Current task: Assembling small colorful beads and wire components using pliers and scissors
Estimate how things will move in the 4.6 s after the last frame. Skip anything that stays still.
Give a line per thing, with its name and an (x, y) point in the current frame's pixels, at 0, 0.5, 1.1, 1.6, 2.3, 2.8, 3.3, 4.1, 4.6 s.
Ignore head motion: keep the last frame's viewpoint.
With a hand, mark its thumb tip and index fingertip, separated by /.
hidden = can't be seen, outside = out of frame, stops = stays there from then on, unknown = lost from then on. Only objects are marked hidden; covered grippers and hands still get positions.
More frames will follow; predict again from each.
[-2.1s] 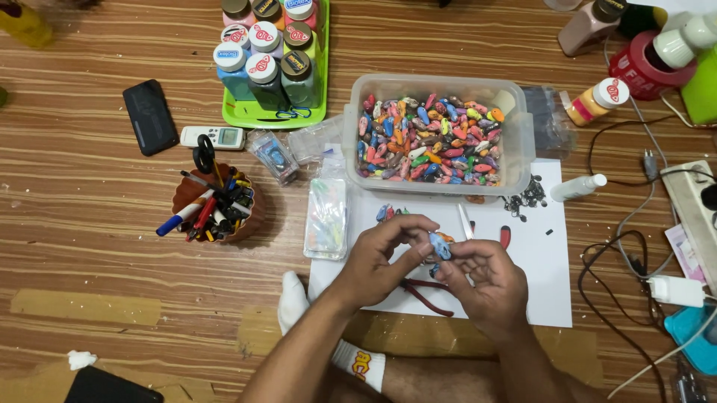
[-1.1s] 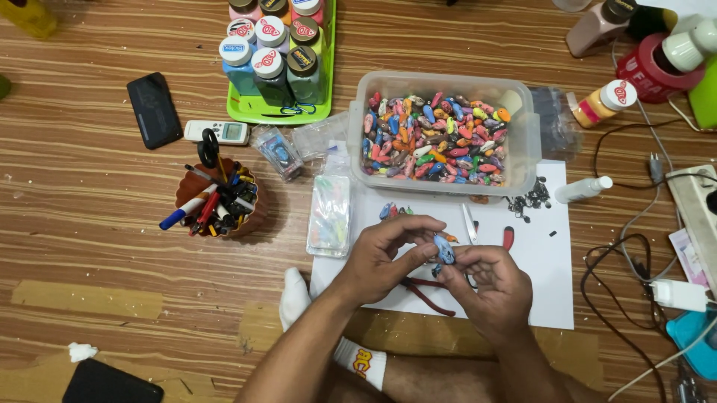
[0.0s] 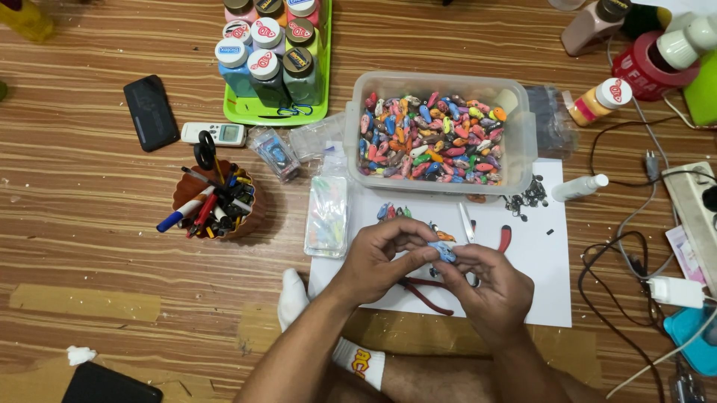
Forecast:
blue fishing lure: (443, 251) (440, 246) (430, 231) (425, 223) (425, 223) (425, 223) (425, 223) (425, 223) hidden
left hand: (430, 258)/(433, 243) (424, 253)/(429, 224) (419, 231)/(426, 217) (397, 229)/(399, 204) (397, 221)/(395, 196) (402, 227)/(396, 173) (383, 227)/(395, 179) (394, 205)/(384, 165) (439, 221)/(448, 196)
right hand: (442, 269)/(460, 249) (441, 269)/(461, 251) (432, 252)/(447, 239) (433, 249)/(438, 233) (464, 219)/(471, 207) (461, 217)/(473, 190) (466, 218)/(477, 188) (408, 139)/(409, 126) (472, 215)/(468, 204)

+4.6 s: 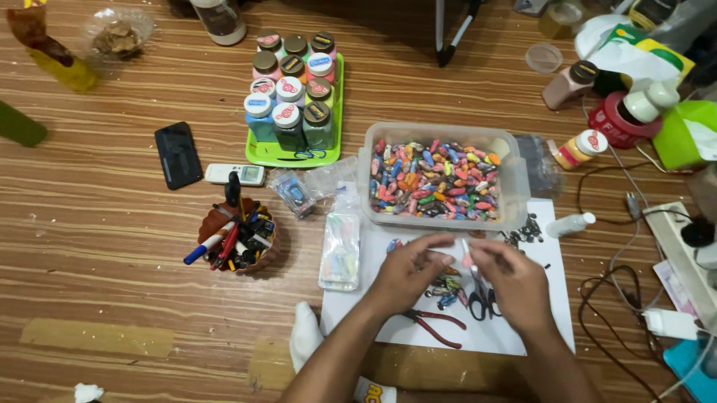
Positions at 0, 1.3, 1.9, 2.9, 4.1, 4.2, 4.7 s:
pink fishing lure: (467, 260) (486, 292) hidden (468, 295) (477, 273) (478, 276) (482, 270)
left hand: (447, 263)/(453, 239) (465, 275)/(467, 287) (467, 273)/(480, 278) (465, 273)/(480, 284) (475, 284)/(477, 271) (477, 285)/(478, 277) (474, 283)/(472, 277)
right hand: (476, 256)/(471, 247) (475, 292)/(479, 299) (478, 281)/(489, 296) (491, 282)/(483, 288) (484, 281)/(482, 271) (484, 281)/(486, 281) (495, 282)/(487, 263)

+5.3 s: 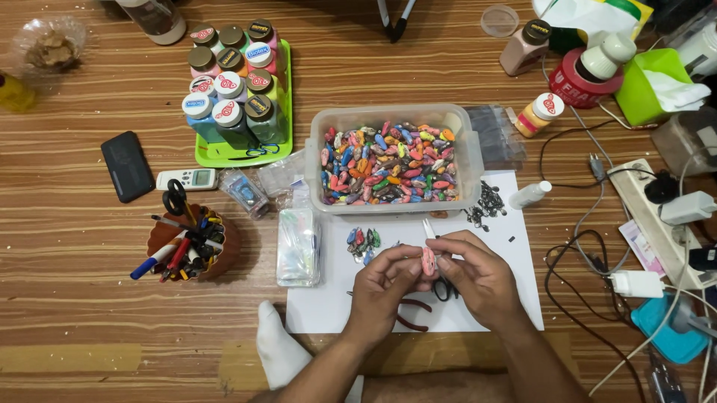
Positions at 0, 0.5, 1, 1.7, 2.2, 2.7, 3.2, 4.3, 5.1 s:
pink fishing lure: (429, 262) (426, 264) (398, 241) (391, 245) (389, 267) (380, 269) (372, 262) (353, 247) (372, 262)
small metal spinner blade with swivel: hidden hidden hidden hidden (427, 267) (412, 271) (408, 261) (380, 249) hidden
left hand: (415, 269)/(421, 253) (412, 269)/(421, 256) (397, 252)/(398, 231) (380, 249)/(387, 227) (412, 268)/(418, 251) (407, 266)/(409, 266) (401, 257)/(400, 251) (382, 241)/(379, 229) (394, 258)/(401, 245)
right hand: (441, 265)/(427, 247) (439, 268)/(427, 253) (501, 231)/(498, 215) (491, 231)/(494, 237) (434, 274)/(431, 273) (421, 286)/(418, 270) (430, 276)/(426, 267) (462, 244)/(453, 241) (476, 285)/(469, 273)

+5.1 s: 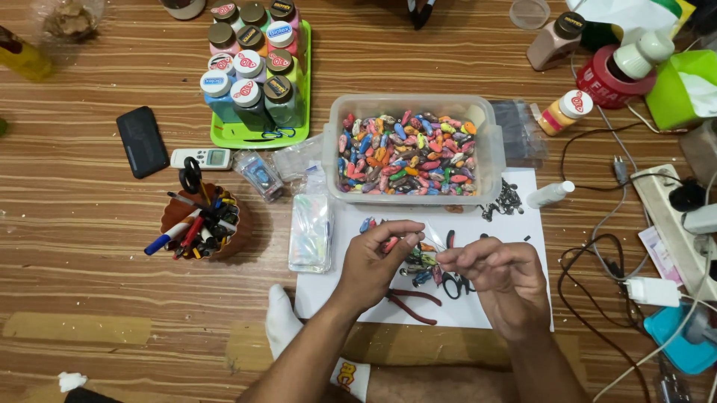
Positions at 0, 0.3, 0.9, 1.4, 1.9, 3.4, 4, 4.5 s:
pink fishing lure: (390, 244) (391, 245) (401, 254) hidden hidden (411, 235) (400, 233) (419, 252)
left hand: (413, 242)/(421, 230) (414, 243)/(422, 230) (425, 259)/(422, 235) (417, 251)/(420, 257) (423, 253)/(419, 245) (399, 240)/(409, 219) (384, 232)/(403, 215) (406, 249)/(424, 235)
right hand: (499, 273)/(493, 260) (498, 273)/(495, 262) (438, 263)/(427, 249) (439, 264)/(436, 255) (438, 261)/(430, 246) (427, 271)/(428, 254) (428, 280)/(428, 267) (427, 281)/(429, 270)

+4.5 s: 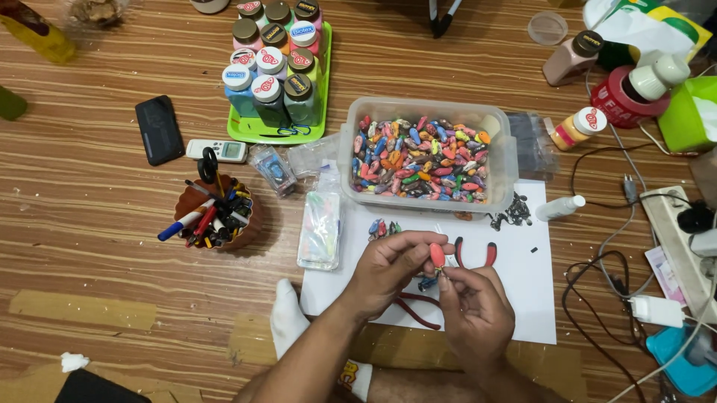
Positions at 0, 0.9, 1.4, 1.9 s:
left hand: (425, 251)/(442, 239) (426, 257)/(442, 246) (429, 264)/(443, 258) (427, 257)/(439, 248)

